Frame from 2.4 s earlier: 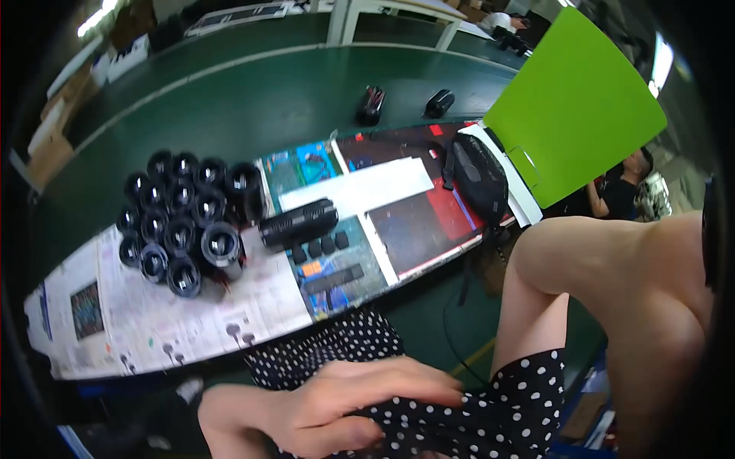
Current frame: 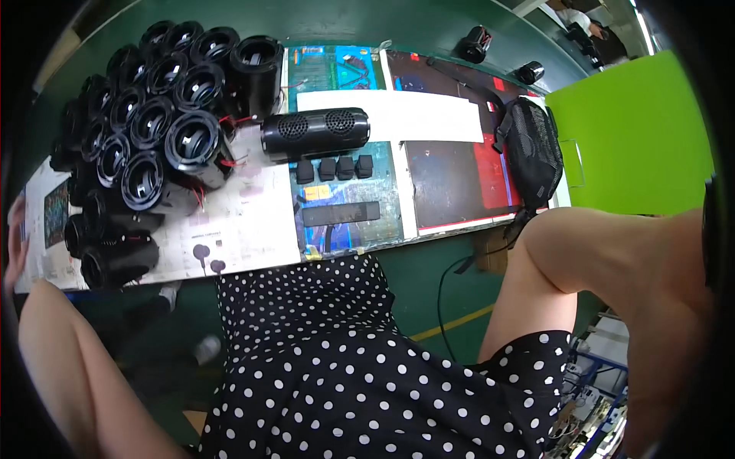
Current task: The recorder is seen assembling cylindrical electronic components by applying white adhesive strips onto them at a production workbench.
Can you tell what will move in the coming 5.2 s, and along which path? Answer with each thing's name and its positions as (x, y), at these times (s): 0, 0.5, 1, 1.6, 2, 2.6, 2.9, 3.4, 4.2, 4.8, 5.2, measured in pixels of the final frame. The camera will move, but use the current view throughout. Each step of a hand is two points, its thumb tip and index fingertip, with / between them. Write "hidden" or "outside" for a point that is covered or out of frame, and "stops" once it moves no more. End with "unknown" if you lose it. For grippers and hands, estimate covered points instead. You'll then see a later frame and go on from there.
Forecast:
black cylindrical speaker housing: (316, 131) (316, 131) (316, 131) (316, 131) (316, 131) (316, 131) (316, 131) (328, 143) (337, 188) stops
left hand: (289, 392)/(305, 291) (286, 395)/(292, 306) (283, 407)/(285, 333) outside/(311, 423) outside unknown

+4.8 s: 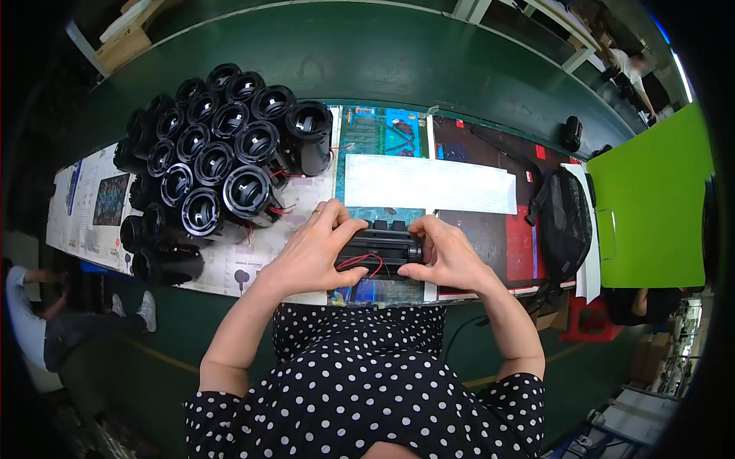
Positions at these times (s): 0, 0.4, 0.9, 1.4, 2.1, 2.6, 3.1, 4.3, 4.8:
white adhesive strip: hidden hidden hidden hidden (500, 170) (415, 170) (377, 232) (376, 237) (372, 238)
left hand: (358, 273)/(362, 225) (359, 278)/(357, 207) (469, 214)/(475, 179) (481, 213)/(488, 174) (463, 202)/(447, 171) (387, 185)/(379, 189) (343, 237)/(333, 233) (354, 255)/(340, 223) (345, 248)/(339, 228)
right hand: (401, 272)/(414, 233) (449, 230)/(461, 201) (500, 188)/(506, 170) (500, 175)/(501, 173) (517, 185)/(520, 179) (442, 192)/(443, 182) (408, 238)/(411, 238) (407, 243)/(416, 236) (400, 248)/(405, 229)

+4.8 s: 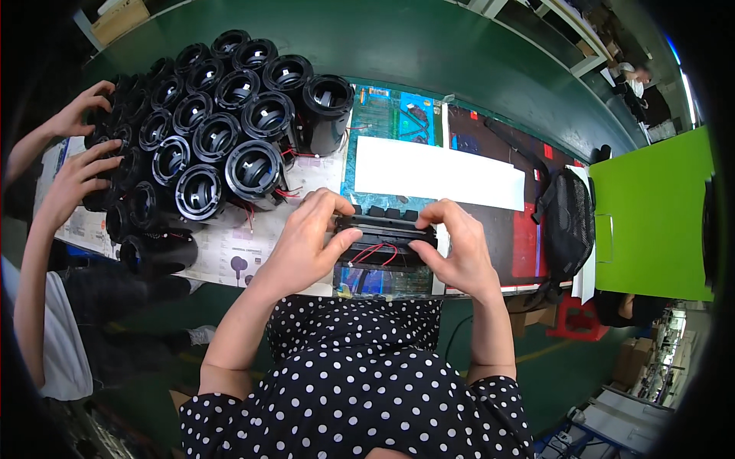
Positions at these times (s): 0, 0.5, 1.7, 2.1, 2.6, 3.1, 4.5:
black cylindrical speaker housing: (385, 242) (392, 242) (384, 243) (390, 241) (392, 241) (411, 206) (529, 95)
black cylindrical speaker housing: (326, 114) (326, 114) (326, 114) (326, 114) (326, 114) (326, 114) (381, 242)
white adhesive strip: (385, 227) (384, 197) (383, 250) (387, 252) (389, 253) hidden hidden
left hand: (354, 237)/(349, 214) (357, 220)/(351, 218) (350, 246)/(345, 241) (346, 250)/(338, 242) (377, 263)/(380, 249) (369, 231)/(344, 210) (341, 255)/(337, 216)
right hand: (412, 239)/(420, 220) (389, 175)/(396, 168) (418, 250)/(426, 245) (424, 264)/(424, 251) (399, 261)/(405, 250) (444, 224)/(462, 212) (415, 266)/(412, 218)

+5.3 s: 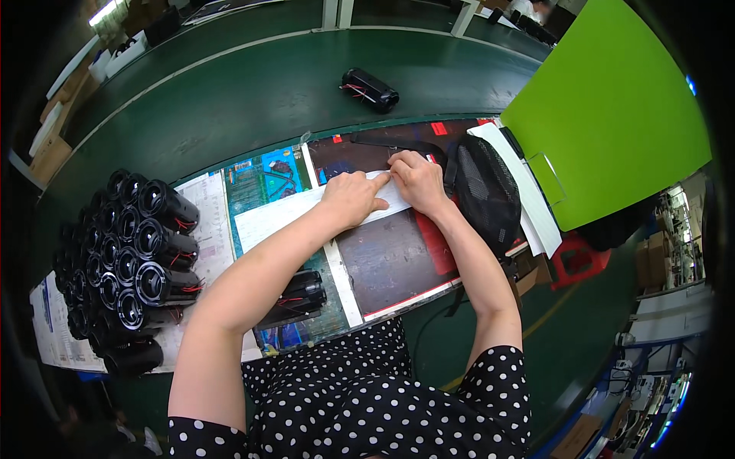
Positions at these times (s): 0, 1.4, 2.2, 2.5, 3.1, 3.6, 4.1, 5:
black cylindrical speaker housing: (292, 298) (292, 298) (290, 296) (266, 303) (289, 299) (275, 300) (281, 299) (287, 297)
white adhesive strip: hidden (280, 289) (282, 286) (282, 286) (283, 287) (283, 316) (284, 303) (290, 301)
left hand: (387, 206)/(385, 177) (254, 300)/(247, 303) (263, 300)/(249, 291) (280, 323)/(251, 279) (256, 295)/(248, 293) (258, 326)/(248, 327) (261, 311)/(253, 314) (283, 321)/(272, 312)
right hand: (398, 171)/(397, 168) (312, 279)/(311, 277) (313, 278)/(316, 272) (270, 286)/(260, 273) (304, 264)/(301, 257) (311, 299)/(312, 295) (318, 293)/(316, 292) (312, 307)/(304, 297)

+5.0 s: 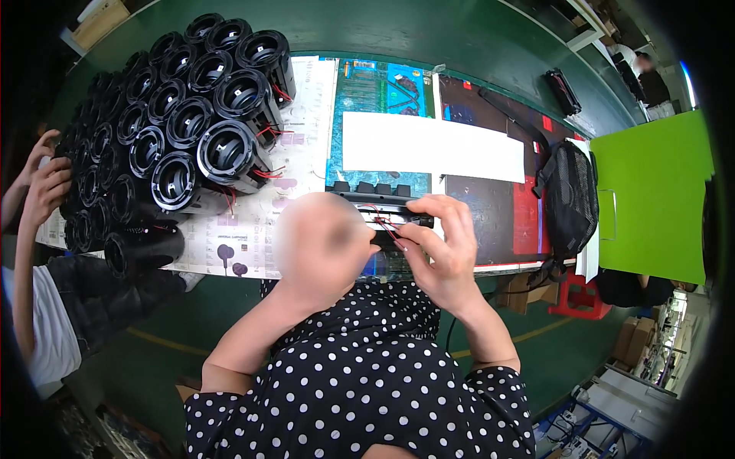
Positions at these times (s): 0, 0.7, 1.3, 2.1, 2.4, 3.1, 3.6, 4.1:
black cylindrical speaker housing: (385, 221) (409, 141) (526, 58) stops
black cylindrical speaker housing: (233, 155) (233, 155) (253, 180) (377, 220) stops
white adhesive strip: hidden hidden hidden hidden hidden (535, 148) (417, 112) (381, 132)
left hand: (363, 246)/(363, 233) (311, 213)/(280, 193) (277, 205)/(256, 172) (339, 225)/(317, 186) (439, 167)/(444, 145) (478, 172)/(487, 138) (380, 164)/(360, 145) (354, 160)/(345, 158)
right hand: (404, 242)/(407, 229) (441, 181)/(463, 166) (403, 141)/(405, 84) (414, 243)/(409, 191) (509, 144)/(506, 130) (550, 139)/(551, 140) (446, 116)/(446, 107) (414, 146)/(407, 134)

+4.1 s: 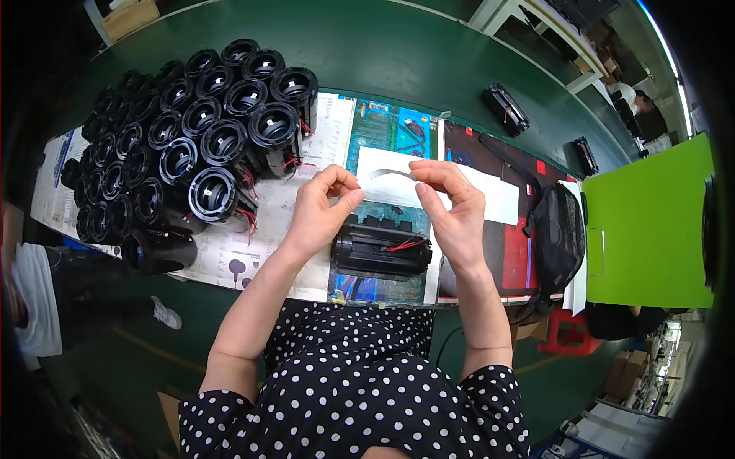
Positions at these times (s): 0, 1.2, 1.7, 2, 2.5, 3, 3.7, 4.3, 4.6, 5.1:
black cylindrical speaker housing: (382, 250) (383, 252) (374, 249) (363, 247) (388, 252) (386, 251) (385, 249) (383, 247) (383, 251) (452, 97)
white adhesive strip: (390, 172) (387, 239) (377, 233) (372, 231) (386, 223) (388, 271) (385, 259) (382, 257) hidden hidden
left hand: (364, 194)/(355, 192) (355, 242)/(351, 241) (357, 269)/(354, 219) (356, 261)/(356, 219) (356, 233)/(351, 231) (351, 263)/(344, 262) (351, 255)/(344, 253) (373, 270)/(374, 257) (371, 274)/(353, 254) (246, 217)/(230, 191)
right hand: (419, 187)/(413, 175) (417, 244)/(421, 244) (405, 242)/(413, 218) (386, 239)/(391, 208) (405, 204)/(407, 195) (421, 273)/(424, 270) (417, 262)/(420, 261) (389, 268)/(395, 260) (402, 274)/(419, 264) (463, 112)/(479, 108)

